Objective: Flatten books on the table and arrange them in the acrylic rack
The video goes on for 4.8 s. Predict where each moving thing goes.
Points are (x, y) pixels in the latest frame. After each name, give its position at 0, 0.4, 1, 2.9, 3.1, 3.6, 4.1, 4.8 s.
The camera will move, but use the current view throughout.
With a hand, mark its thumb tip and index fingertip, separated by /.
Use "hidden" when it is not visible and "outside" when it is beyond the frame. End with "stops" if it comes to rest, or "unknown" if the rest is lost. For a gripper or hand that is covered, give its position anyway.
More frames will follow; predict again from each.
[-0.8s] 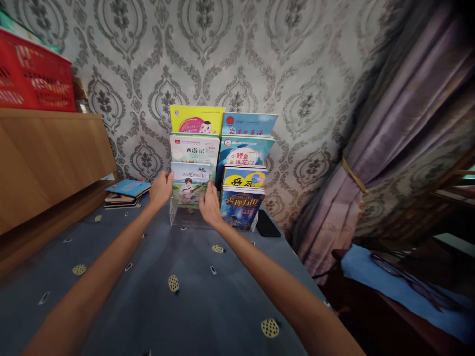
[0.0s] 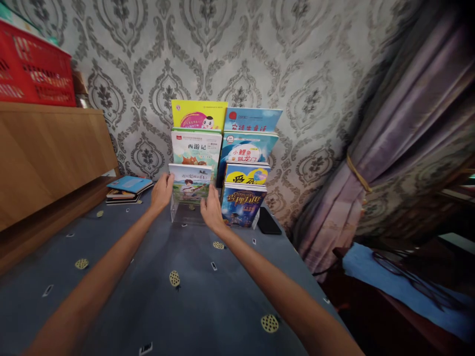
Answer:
blue paperback with straw-hat girl cover: (131, 184) (131, 184) (131, 184) hidden (133, 229) (145, 256) (183, 277) (206, 274)
left hand: (171, 176)/(172, 183) (166, 184)/(170, 187) (137, 191)/(135, 191) unknown
right hand: (203, 198)/(208, 182) (202, 205)/(209, 188) (180, 244)/(175, 230) (178, 244)/(172, 238) (178, 243)/(172, 236) (180, 244)/(175, 236) (191, 256)/(185, 244) (207, 255)/(210, 238)

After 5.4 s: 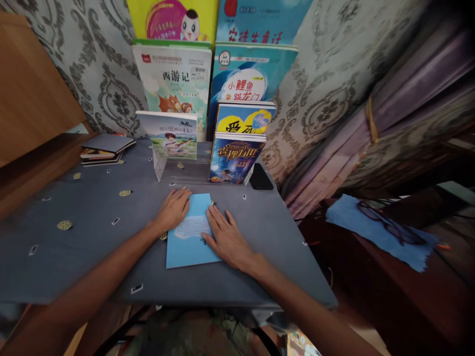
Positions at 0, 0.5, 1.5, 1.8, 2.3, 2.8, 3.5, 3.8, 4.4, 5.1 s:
blue paperback with straw-hat girl cover: (192, 228) (190, 229) (192, 270) (193, 267) (196, 193) (193, 202) (184, 218) (181, 217) (181, 211) (182, 212)
left hand: (188, 201)/(193, 194) (194, 209)/(197, 200) (175, 318)/(202, 302) (168, 299)/(188, 285) (176, 178)/(182, 176) (180, 177)/(184, 182) (186, 194)/(191, 189) (201, 200)/(207, 193) (213, 214)/(209, 212) (213, 212)/(208, 213)
right hand: (202, 234)/(203, 211) (205, 251)/(203, 228) (221, 312)/(205, 295) (225, 298)/(208, 288) (217, 197)/(213, 200) (215, 192)/(212, 199) (220, 201)/(213, 198) (222, 198)/(214, 195) (224, 193)/(217, 193) (232, 189)/(222, 189)

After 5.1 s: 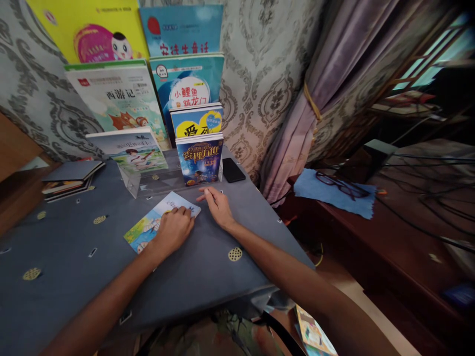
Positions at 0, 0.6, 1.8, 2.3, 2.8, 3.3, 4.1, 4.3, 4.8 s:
blue paperback with straw-hat girl cover: (161, 224) (164, 229) (163, 225) (163, 227) (162, 228) (163, 226) (165, 227) (166, 227) (173, 227)
left hand: (192, 216)/(189, 218) (166, 211)/(168, 205) (177, 254)/(187, 242) (170, 259)/(181, 248) (174, 258)/(179, 252) (148, 214)/(156, 208) (156, 220)/(154, 206) (154, 214)/(152, 202) unknown
right hand: (204, 190)/(196, 191) (194, 210)/(196, 214) (182, 203)/(176, 198) (183, 225)/(175, 225) (180, 241)/(174, 241) (179, 262)/(178, 258) (180, 243)/(177, 228) (180, 241)/(176, 227) (186, 227)/(188, 208)

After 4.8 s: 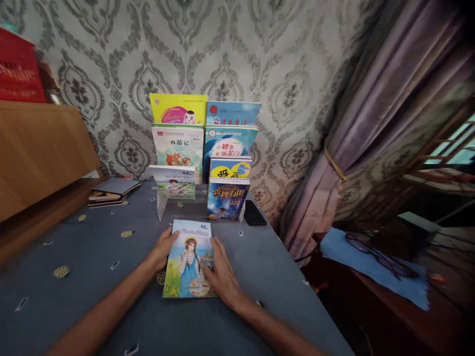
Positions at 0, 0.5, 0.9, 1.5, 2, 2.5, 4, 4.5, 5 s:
blue paperback with straw-hat girl cover: (190, 258) (183, 233) (185, 242) (184, 226) (175, 198) (174, 163) (178, 179) stops
right hand: (203, 262)/(208, 241) (199, 225)/(194, 228) (198, 243)/(195, 233) (198, 221)/(196, 218) (187, 188)/(184, 192) (188, 160)/(187, 163) (192, 188)/(193, 176) stops

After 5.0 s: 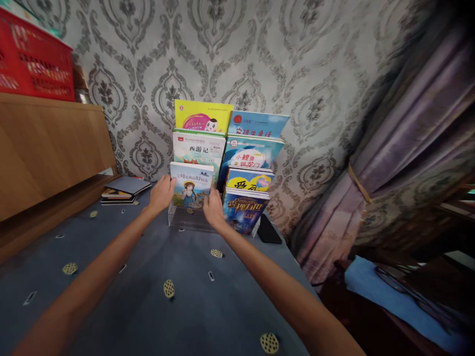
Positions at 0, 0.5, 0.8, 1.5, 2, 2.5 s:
left hand: (174, 179)/(173, 184) (173, 177)/(174, 183) (172, 178)/(174, 183) (173, 181)/(174, 185) (170, 192)/(171, 190) (138, 201)/(135, 199)
right hand: (206, 197)/(207, 185) (207, 197)/(205, 187) (208, 197)/(206, 186) (207, 199)/(207, 186) (202, 214)/(204, 199) (188, 252)/(180, 244)

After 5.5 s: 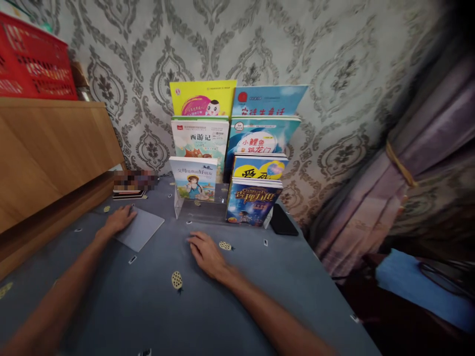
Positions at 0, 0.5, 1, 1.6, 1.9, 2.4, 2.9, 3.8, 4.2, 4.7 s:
plain gray notebook: (138, 227) (137, 231) (152, 249) (177, 272) (191, 271) (197, 270) (200, 268) (211, 267) (211, 267) (207, 266)
left hand: (136, 211)/(133, 207) (135, 215)/(135, 210) (151, 227)/(152, 219) (190, 244)/(195, 232) (210, 236)/(215, 232) (207, 232)/(209, 237) (208, 235)/(209, 237) (217, 278)/(228, 274) (214, 310)/(231, 307) (189, 247)/(193, 235)

